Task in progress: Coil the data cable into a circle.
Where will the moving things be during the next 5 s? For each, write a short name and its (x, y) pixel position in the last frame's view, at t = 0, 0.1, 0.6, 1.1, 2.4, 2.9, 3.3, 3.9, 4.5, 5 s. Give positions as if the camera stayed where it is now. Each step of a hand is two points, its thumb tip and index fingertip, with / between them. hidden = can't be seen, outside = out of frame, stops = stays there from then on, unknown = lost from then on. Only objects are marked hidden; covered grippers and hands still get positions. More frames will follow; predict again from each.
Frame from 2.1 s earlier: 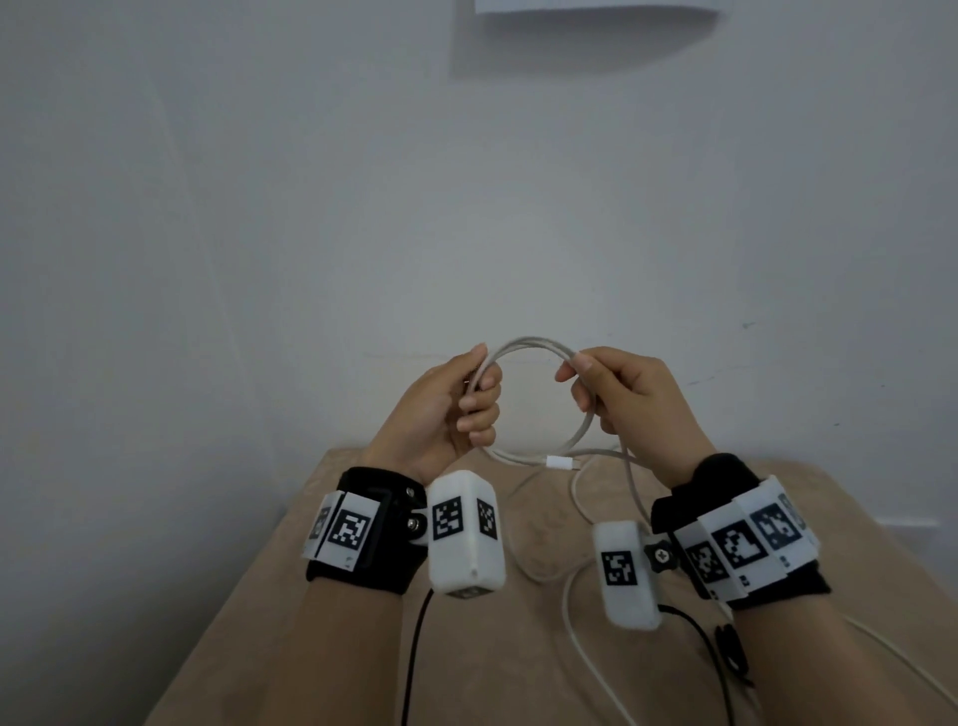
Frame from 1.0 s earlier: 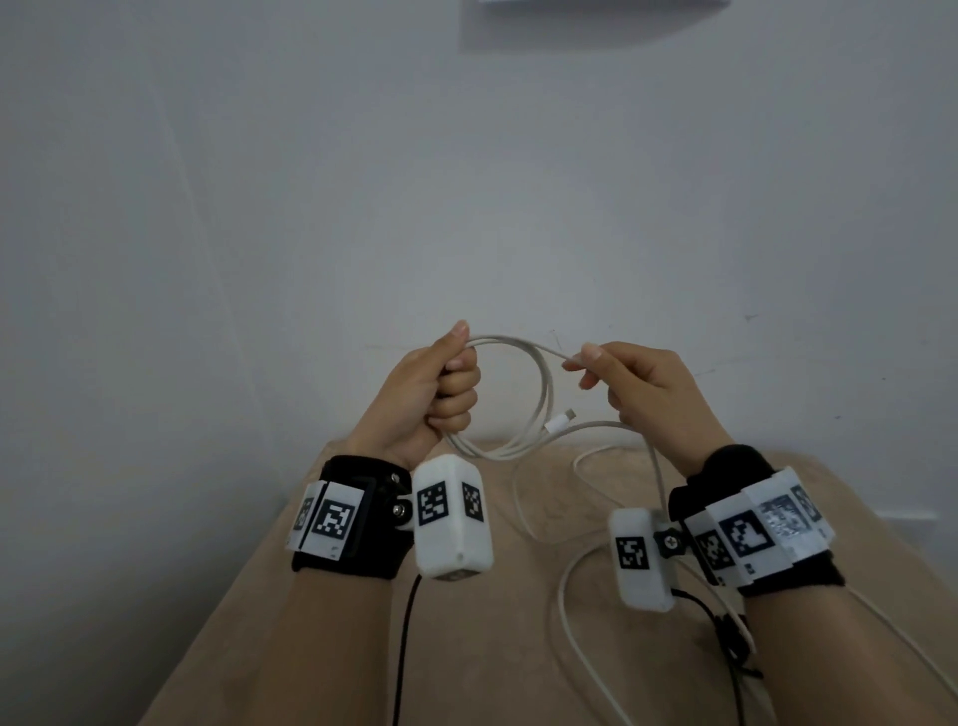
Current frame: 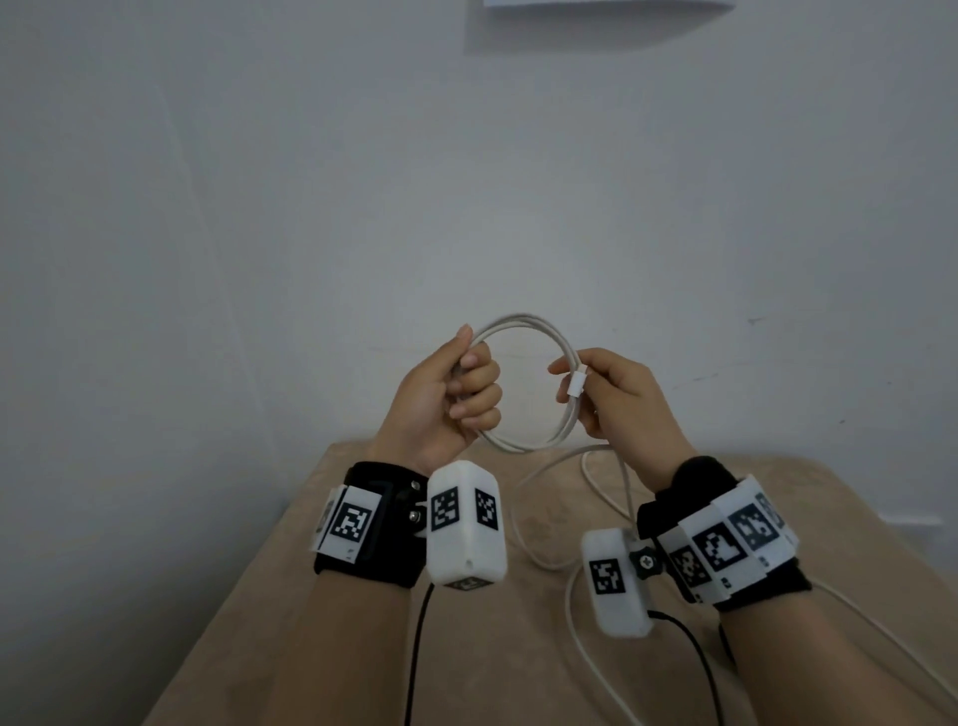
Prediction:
white data cable: (521, 383) (524, 387) (530, 429) (501, 408) (497, 448) (497, 443) (476, 405) (516, 400) (516, 468) (477, 411)
left hand: (469, 328)/(466, 366) (477, 337)/(472, 370) (499, 346)/(504, 392) (465, 330)/(455, 370) (514, 356)/(513, 424) (504, 372)/(499, 412) (447, 335)/(447, 369) (478, 341)/(475, 374) (528, 388)/(505, 427) (444, 329)/(430, 376)
right hand: (585, 373)/(554, 374) (590, 370)/(556, 373) (577, 379)/(541, 388) (582, 357)/(563, 384) (533, 409)/(541, 436) (526, 404)/(536, 425) (579, 355)/(566, 379) (554, 368)/(572, 410) (528, 409)/(559, 444) (592, 358)/(566, 377)

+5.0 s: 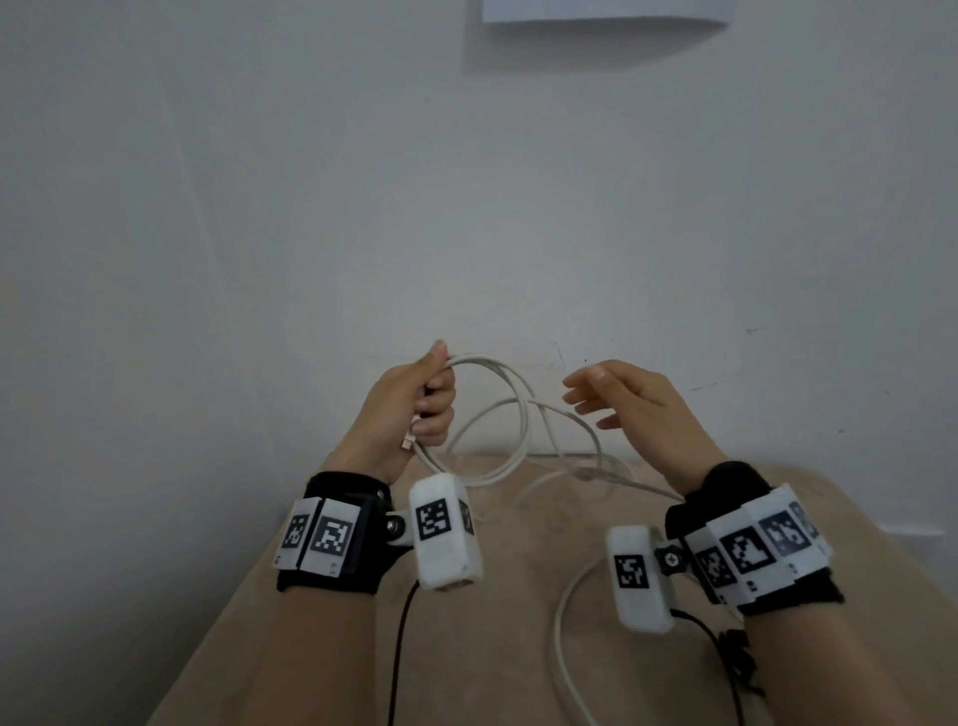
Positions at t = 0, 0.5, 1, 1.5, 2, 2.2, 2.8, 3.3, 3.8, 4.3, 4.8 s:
white data cable: (476, 421) (466, 409) (456, 409) (474, 404) (482, 410) (489, 413) (509, 396) (507, 463) (509, 430) (508, 407) (508, 395)
left hand: (443, 339)/(430, 385) (416, 331)/(407, 378) (404, 335)/(396, 381) (426, 328)/(419, 375) (436, 328)/(424, 380) (452, 334)/(436, 385) (455, 324)/(453, 376) (508, 362)/(503, 432) (491, 347)/(474, 393) (469, 332)/(461, 378) (458, 319)/(453, 368)
right hand: (590, 368)/(565, 387) (577, 387)/(572, 398) (674, 363)/(664, 363) (556, 395)/(544, 383) (585, 358)/(567, 387) (597, 354)/(581, 381) (558, 365)/(533, 366) (528, 419)/(506, 423) (541, 387)/(531, 386) (570, 325)/(549, 342) (576, 323)/(564, 331)

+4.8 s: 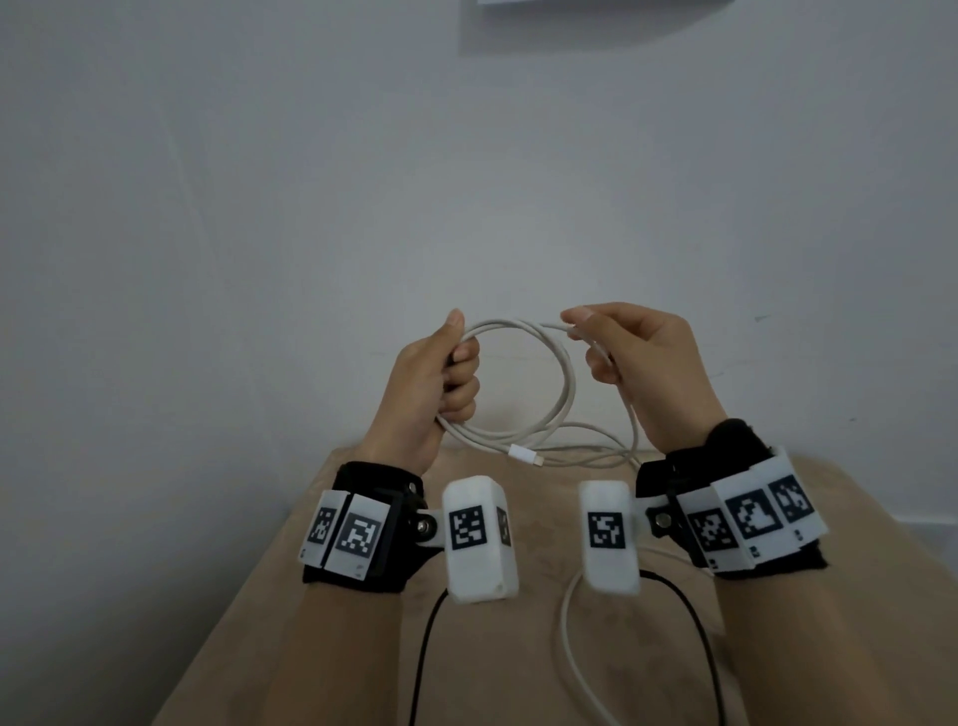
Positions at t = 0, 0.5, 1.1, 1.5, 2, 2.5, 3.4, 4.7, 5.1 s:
white data cable: (509, 388) (500, 390) (506, 379) (505, 441) (464, 394) (478, 369) (509, 415) (491, 390) (493, 378)
left hand: (457, 311)/(452, 361) (460, 313)/(460, 364) (449, 318)/(453, 362) (508, 347)/(486, 397) (424, 310)/(410, 364) (408, 298)/(415, 354) (456, 318)/(488, 376) (437, 304)/(437, 356) (438, 306)/(436, 354)
right hand: (578, 313)/(566, 322) (578, 311)/(568, 316) (564, 320)/(532, 340) (516, 361)/(499, 388) (612, 307)/(580, 333) (527, 356)/(526, 331) (528, 359)/(530, 388) (521, 370)/(524, 347) (538, 362)/(521, 348)

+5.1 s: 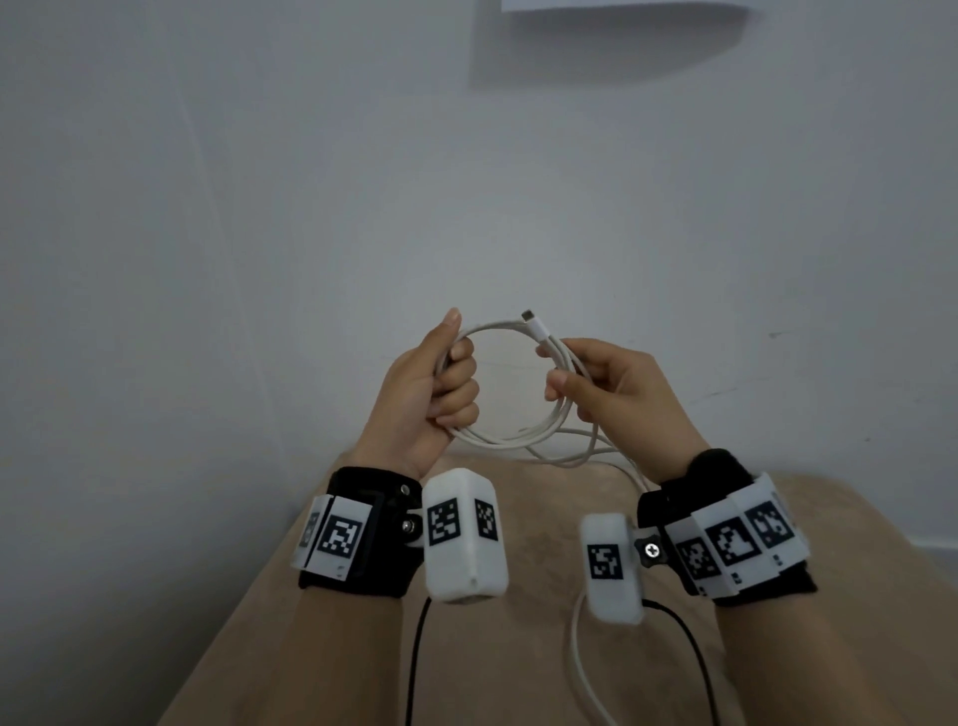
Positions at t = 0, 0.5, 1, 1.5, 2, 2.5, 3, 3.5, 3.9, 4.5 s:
white data cable: (507, 385) (514, 427) (512, 444) (488, 387) (497, 385) (484, 385) (465, 377) (455, 373) (473, 381) (458, 376)
left hand: (455, 311)/(452, 359) (480, 331)/(503, 397) (528, 370)/(504, 416) (443, 312)/(436, 362) (449, 315)/(444, 368) (433, 315)/(431, 365) (407, 310)/(409, 359) (393, 308)/(394, 358) (422, 311)/(418, 362) (397, 308)/(396, 358)
right hand: (554, 371)/(536, 356) (547, 387)/(525, 387) (532, 396)/(510, 395) (587, 347)/(575, 348) (579, 358)/(568, 376) (564, 382)/(563, 390) (571, 413)/(560, 408) (658, 386)/(642, 395) (604, 384)/(591, 380) (655, 410)/(628, 381)

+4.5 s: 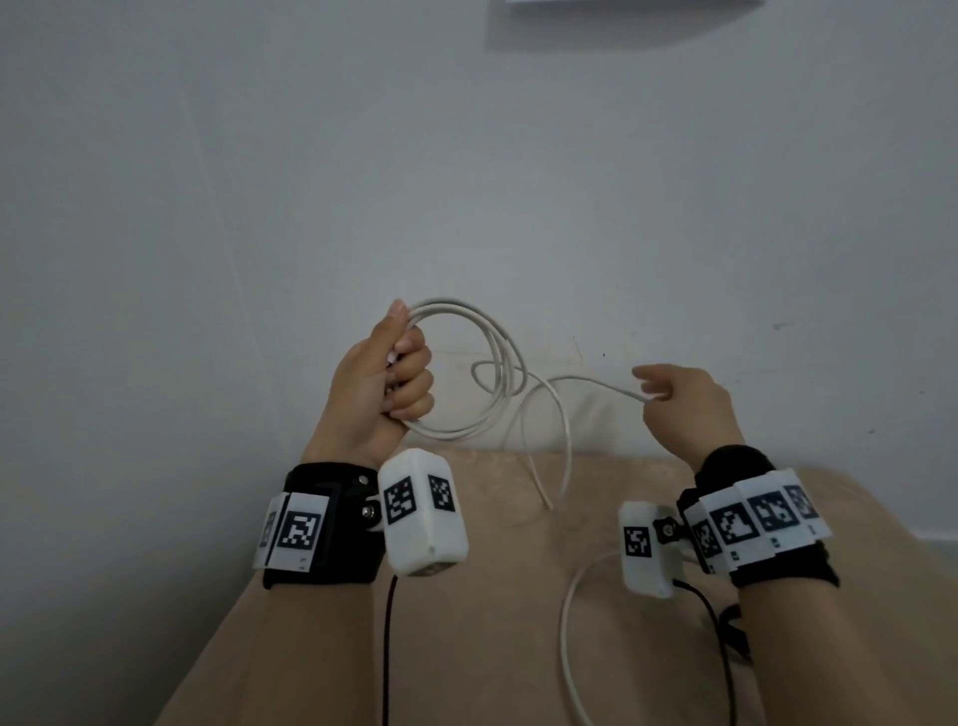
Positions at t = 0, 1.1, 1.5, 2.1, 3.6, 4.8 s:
white data cable: (460, 370) (500, 401) (468, 359) (473, 369) (517, 417) (516, 400)
left hand: (399, 301)/(398, 352) (470, 318)/(449, 371) (399, 290)/(404, 345) (414, 301)/(417, 350) (476, 343)/(505, 386) (476, 316)/(455, 368)
right hand: (657, 404)/(630, 374) (569, 385)/(571, 401) (574, 423)/(564, 426) (539, 342)/(493, 364) (536, 361)/(568, 401) (582, 346)/(561, 360)

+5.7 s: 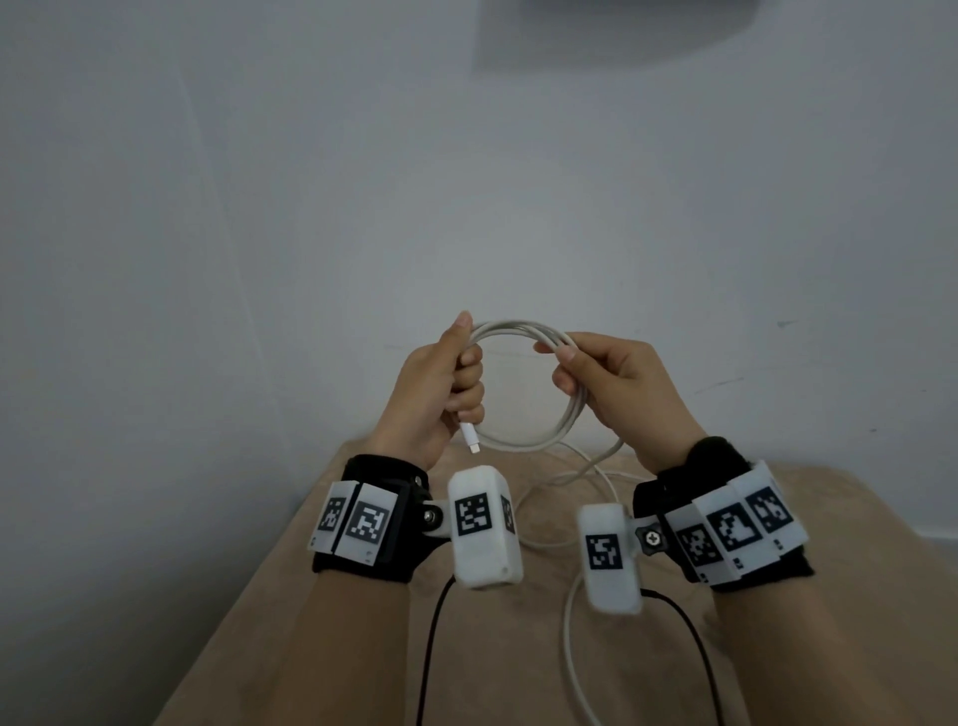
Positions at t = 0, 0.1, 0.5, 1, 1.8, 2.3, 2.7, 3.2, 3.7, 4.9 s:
white data cable: (521, 386) (521, 393) (526, 422) (525, 422) (498, 375) (500, 359) (509, 357) (526, 383) (523, 387) (526, 418)
left hand: (469, 313)/(465, 362) (477, 319)/(478, 367) (510, 333)/(513, 393) (519, 345)/(486, 386) (455, 306)/(448, 356) (442, 298)/(449, 349) (448, 298)/(460, 349) (481, 315)/(488, 361) (446, 304)/(471, 365) (498, 325)/(482, 379)
right hand: (568, 343)/(538, 350) (568, 345)/(540, 354) (556, 364)/(531, 380) (560, 343)/(545, 374) (595, 333)/(571, 354) (562, 326)/(523, 334) (553, 334)/(528, 355) (570, 331)/(549, 359) (563, 337)/(538, 363) (543, 351)/(529, 388)

